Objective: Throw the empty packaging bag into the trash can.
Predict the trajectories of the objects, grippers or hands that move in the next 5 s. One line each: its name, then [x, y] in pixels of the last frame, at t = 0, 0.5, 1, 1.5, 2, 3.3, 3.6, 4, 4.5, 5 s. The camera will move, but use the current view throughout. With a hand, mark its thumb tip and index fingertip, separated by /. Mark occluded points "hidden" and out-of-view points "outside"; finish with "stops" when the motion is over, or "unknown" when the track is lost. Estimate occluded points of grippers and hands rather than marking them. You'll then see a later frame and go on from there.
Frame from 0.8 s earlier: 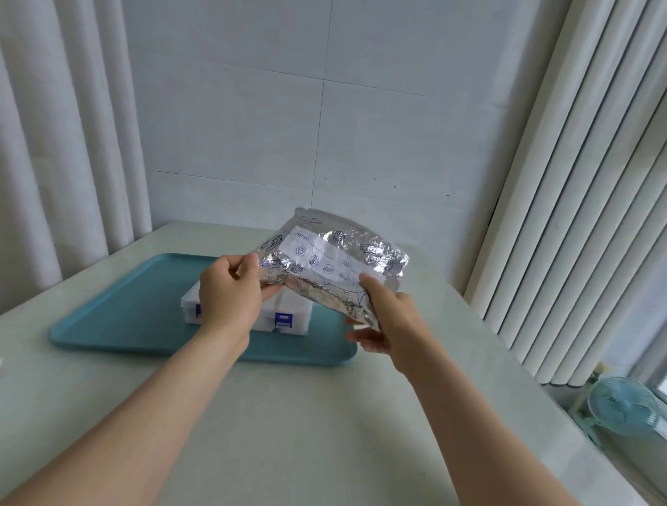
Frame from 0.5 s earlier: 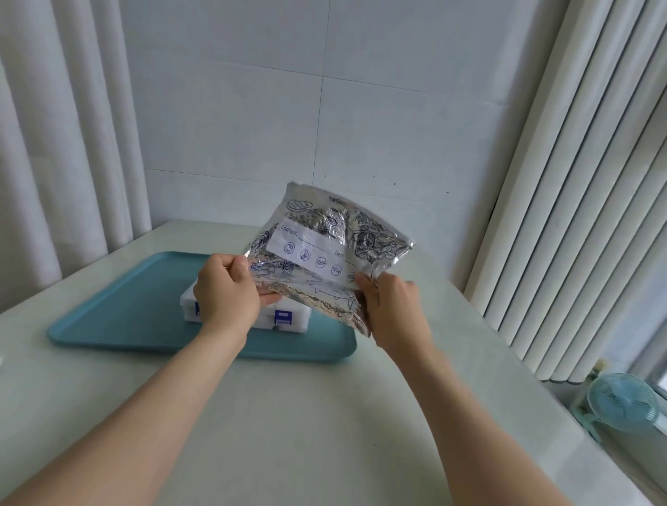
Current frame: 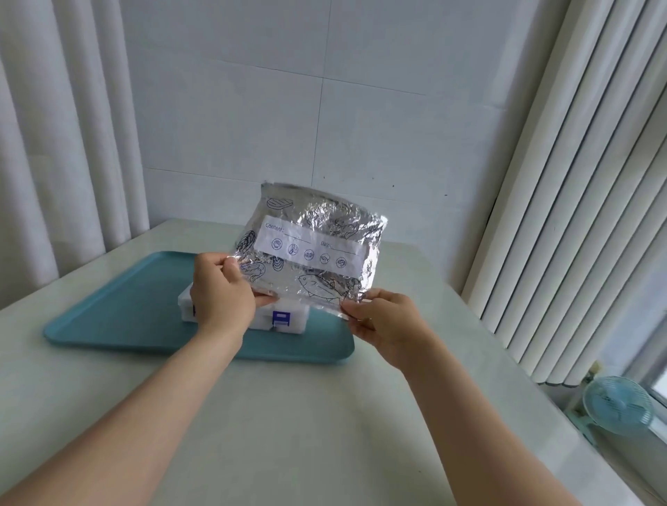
silver foil packaging bag: [310, 247] [311, 277] [319, 284] [323, 310] [333, 335] [334, 298] [334, 315] [350, 308] [632, 379] outside
left hand: [230, 254]/[233, 258] [292, 276]/[289, 278] [287, 272]/[282, 278] [285, 269]/[295, 296] [319, 319]/[325, 318] [301, 275]/[317, 291] [316, 302]/[320, 295] [340, 308]/[336, 265] [608, 422]/[616, 429] outside
right hand: [343, 310]/[360, 302] [380, 268]/[413, 257] [363, 291]/[366, 294] [394, 279]/[375, 293] [373, 283]/[370, 267] [363, 303]/[343, 296] [368, 271]/[369, 299] [366, 335]/[359, 323] [652, 402]/[654, 387] outside

